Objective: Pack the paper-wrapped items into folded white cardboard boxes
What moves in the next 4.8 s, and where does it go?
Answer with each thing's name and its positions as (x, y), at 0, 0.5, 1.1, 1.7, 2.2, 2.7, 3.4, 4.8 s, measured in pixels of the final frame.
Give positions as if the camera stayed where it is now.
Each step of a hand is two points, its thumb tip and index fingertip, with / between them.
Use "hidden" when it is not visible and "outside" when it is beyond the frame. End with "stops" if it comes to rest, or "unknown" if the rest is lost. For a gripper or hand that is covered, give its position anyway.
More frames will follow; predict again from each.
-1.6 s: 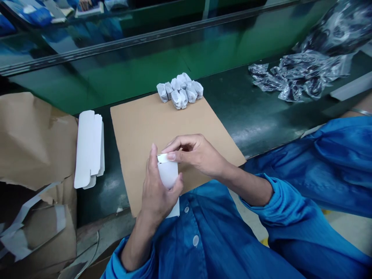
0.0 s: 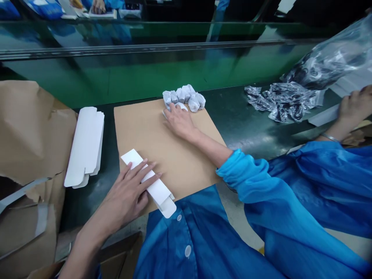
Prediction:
white cardboard box: (148, 181) (148, 172) (150, 174) (156, 177) (150, 179) (147, 180) (225, 124) (225, 124)
paper-wrapped item: (182, 108) (175, 127) (188, 137) (190, 166) (184, 158) hidden hidden hidden
paper-wrapped item: (172, 109) (172, 114) (179, 125) stops
white cardboard box: (83, 146) (83, 146) (83, 146) (83, 146) (83, 146) (83, 146) (83, 143) (186, 174)
left hand: (144, 188)/(161, 174) (154, 179)/(158, 163) (157, 180)/(157, 166) (162, 181)/(158, 166) (166, 177)/(184, 167) (170, 177)/(183, 167) (87, 165)/(89, 163) (159, 178)/(159, 173)
right hand: (168, 118)/(167, 114) (176, 133)/(171, 125) (192, 144)/(187, 134) (192, 171)/(185, 163) (187, 160)/(180, 153) (177, 171)/(167, 158) (163, 164)/(156, 158) (189, 181)/(179, 162)

